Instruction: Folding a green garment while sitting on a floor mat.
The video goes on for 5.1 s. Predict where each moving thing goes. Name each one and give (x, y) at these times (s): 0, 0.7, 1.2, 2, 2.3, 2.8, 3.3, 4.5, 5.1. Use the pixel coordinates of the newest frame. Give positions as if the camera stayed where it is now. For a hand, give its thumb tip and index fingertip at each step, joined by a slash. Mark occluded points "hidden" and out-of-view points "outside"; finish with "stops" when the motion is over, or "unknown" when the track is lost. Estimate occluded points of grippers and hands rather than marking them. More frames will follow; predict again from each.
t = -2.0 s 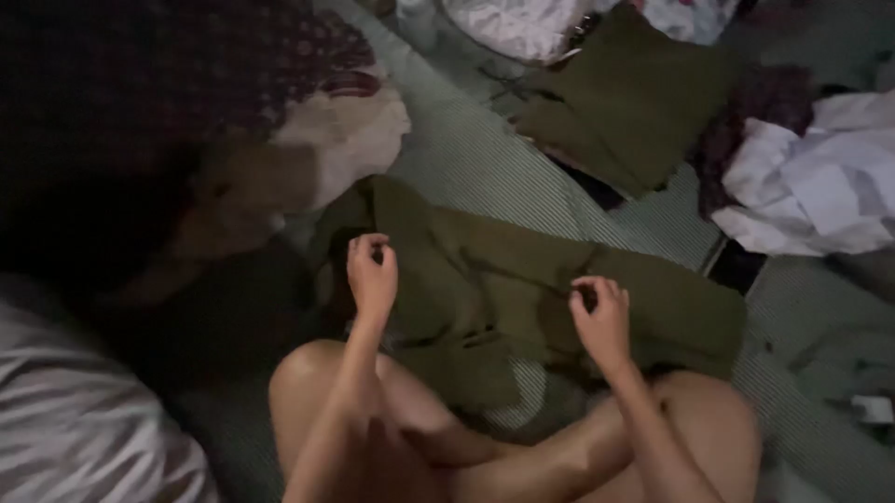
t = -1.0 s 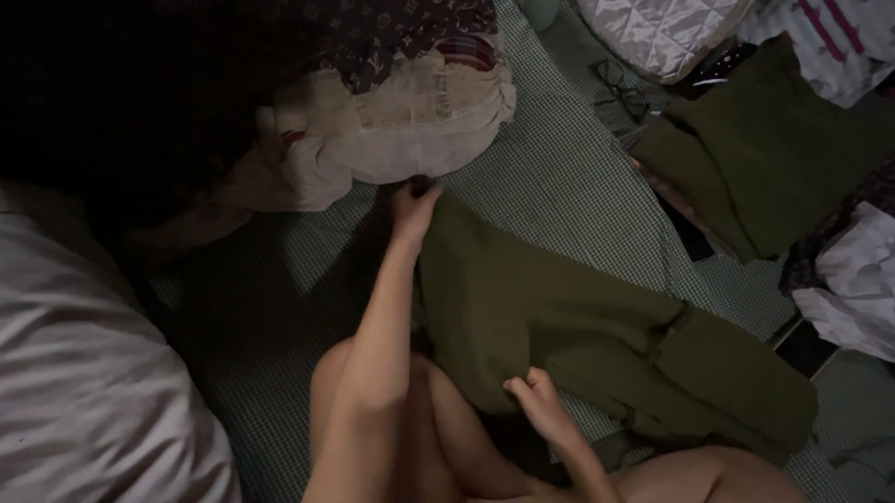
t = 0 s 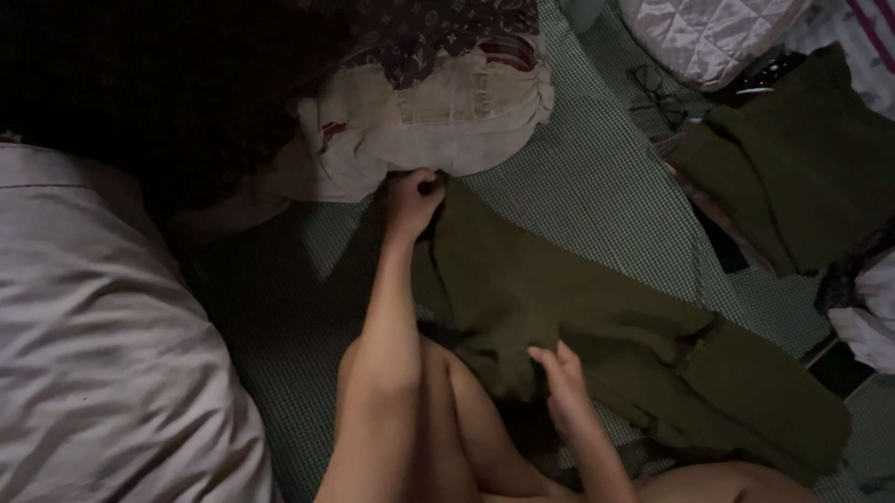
long olive green garment: (608, 328) (610, 336) (628, 330) (631, 347) (637, 353) (641, 353) (627, 350) (620, 345) (612, 339)
left hand: (442, 189)/(434, 178) (443, 183)/(435, 173) (617, 356)/(646, 312) (613, 340)/(636, 319) (611, 345)/(633, 325) (670, 408)/(697, 366) (685, 403)/(697, 354) (648, 399)/(662, 368) (574, 333)/(579, 325)
right hand: (532, 347)/(524, 336) (522, 374)/(539, 354) (689, 394)/(747, 373) (829, 488)/(830, 439) (839, 500)/(823, 453) (860, 437)/(872, 422) (848, 436)/(883, 433) (717, 413)/(728, 414) (710, 439)/(721, 432)

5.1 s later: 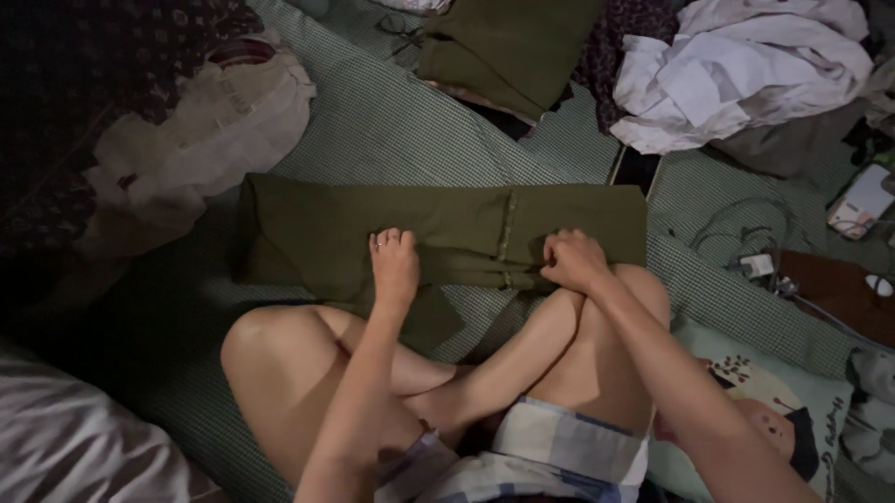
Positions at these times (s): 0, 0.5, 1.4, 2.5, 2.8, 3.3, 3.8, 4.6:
left hand: (409, 249)/(408, 241) (407, 255)/(408, 246) (412, 259)/(409, 249) (532, 264)/(531, 228) (520, 271)/(517, 236) (403, 225)/(390, 210) (380, 250)/(350, 214) (339, 225)/(346, 219)
right hand: (548, 268)/(552, 258) (573, 273)/(581, 240) (595, 247)/(599, 260) (607, 224)/(603, 220) (619, 236)/(633, 226) (614, 227)/(643, 208) (423, 317)/(423, 272) (496, 242)/(503, 249)

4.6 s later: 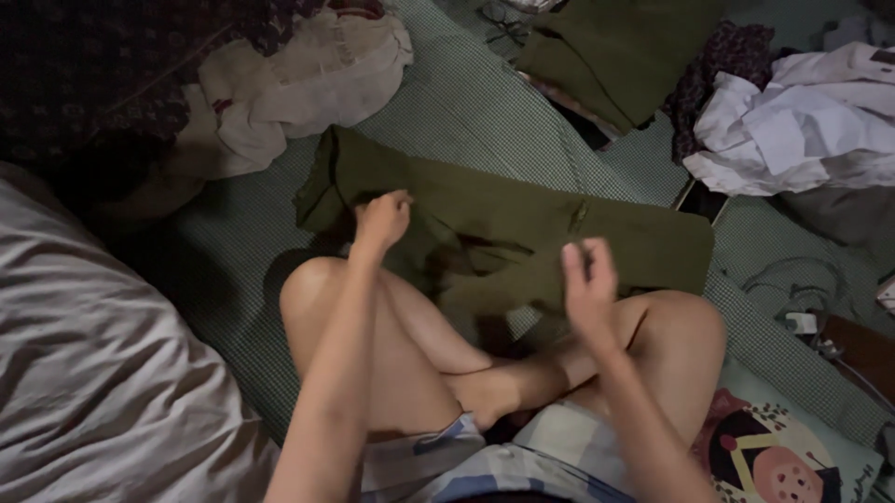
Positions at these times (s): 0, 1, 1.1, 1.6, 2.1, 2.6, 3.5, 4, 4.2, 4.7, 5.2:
long olive green garment: (503, 231) (501, 232) (501, 233) (500, 236) (497, 234) (495, 234) (497, 238) (506, 238) (505, 241) (514, 242) (519, 248)
left hand: (403, 202)/(409, 199) (411, 224)/(413, 207) (411, 223)/(412, 207) (410, 221)/(412, 207) (393, 206)/(389, 187) (355, 191)/(350, 175) (357, 185)/(342, 172) (459, 236)/(444, 203) (473, 258)/(456, 214) (470, 245)/(453, 209) (599, 278)/(593, 245)
right hand: (569, 250)/(573, 258) (681, 243)/(680, 228) (686, 255)/(680, 243) (623, 245)/(640, 256) (654, 231)/(662, 234) (660, 234)/(660, 239) (660, 246)/(666, 252) (664, 259)/(674, 258) (647, 276)/(659, 272) (613, 275)/(616, 243) (700, 290)/(709, 296)

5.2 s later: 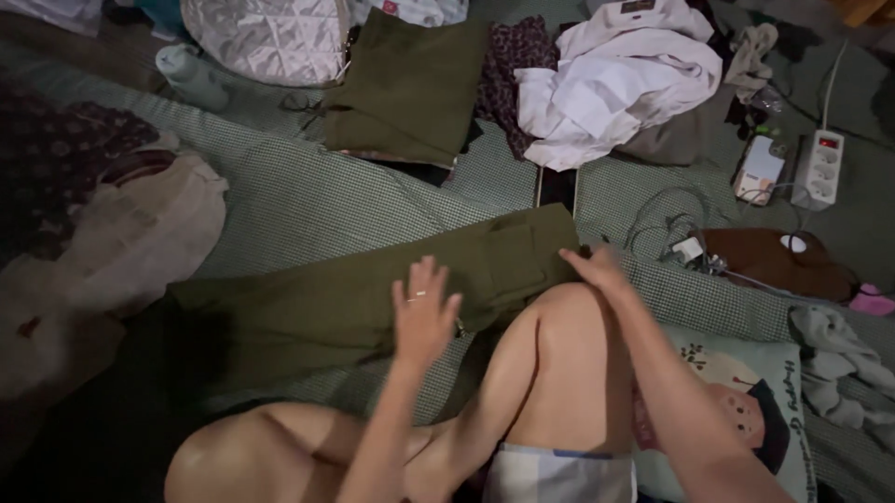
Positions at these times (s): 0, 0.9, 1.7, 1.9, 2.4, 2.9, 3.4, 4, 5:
long olive green garment: (385, 296) (349, 306) (332, 314) (327, 316) (332, 313) (332, 314) (336, 312) (343, 319) (334, 317)
left hand: (456, 297)/(439, 267) (429, 255)/(462, 259) (425, 276)/(432, 269) (421, 263)/(422, 256) (418, 263)/(405, 255) (426, 297)/(402, 267) (429, 288)/(404, 261) (380, 295)/(392, 292) (370, 287)/(366, 277)
right hand: (563, 252)/(577, 251) (460, 291)/(465, 256) (462, 281)/(462, 268) (439, 296)/(445, 284) (427, 287)/(429, 251) (446, 280)/(433, 256) (443, 289)/(468, 266) (390, 359)/(395, 304) (376, 424)/(368, 416)

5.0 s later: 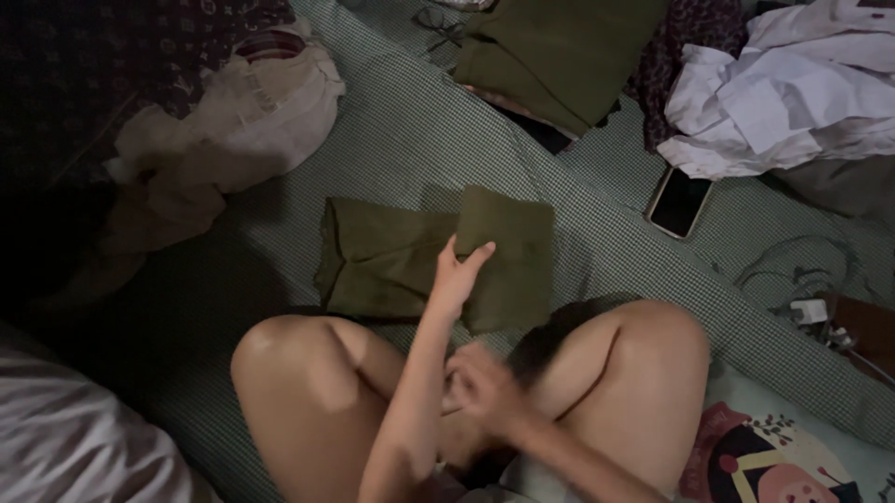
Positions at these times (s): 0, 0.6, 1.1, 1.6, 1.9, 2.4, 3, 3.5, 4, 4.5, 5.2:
long olive green garment: (442, 260) (437, 260) (437, 262) (442, 262) (453, 266) (501, 264) (443, 244) (423, 247) stops
left hand: (489, 242)/(482, 229) (447, 249)/(445, 240) (444, 252)/(442, 240) (448, 251)/(447, 240) (529, 245)/(500, 223) (547, 335)/(552, 266) (409, 268)/(430, 232) (516, 248)/(469, 225) (490, 235)/(490, 242) (492, 243)/(495, 243) (498, 258)/(504, 252)
right hand: (457, 377)/(451, 367) (470, 298)/(471, 275) (475, 296)/(481, 271) (509, 335)/(516, 332) (615, 253)/(597, 247) (631, 243)/(635, 228) (552, 233)/(556, 211) (585, 238)/(598, 221) (542, 297)/(556, 281) (514, 286)/(546, 267) (527, 244)/(543, 237)

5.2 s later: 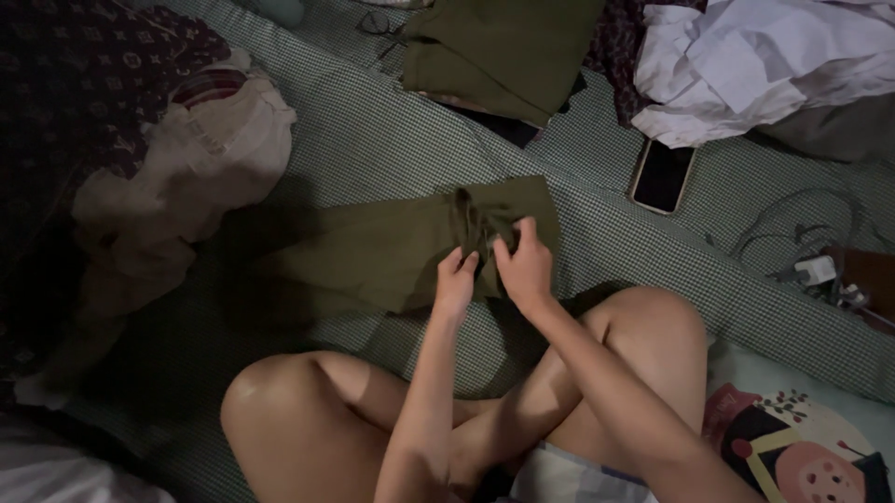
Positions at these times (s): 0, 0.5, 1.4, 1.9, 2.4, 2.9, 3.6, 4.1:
long olive green garment: (399, 254) (398, 255) (400, 252) (399, 250) (402, 253) (441, 243) (420, 246) (410, 247)
left hand: (474, 253)/(481, 245) (467, 254)/(471, 245) (483, 246)/(481, 247) (477, 237)/(483, 235) (485, 236)/(481, 232) (622, 206)/(598, 194) (583, 208)/(561, 205) (505, 232)/(495, 226)
right hand: (497, 236)/(513, 226) (502, 235)/(517, 226) (513, 245)/(531, 222) (515, 247)/(520, 228) (546, 250)/(531, 236) (575, 324)/(560, 308) (520, 269)/(528, 263) (574, 280)/(567, 265)

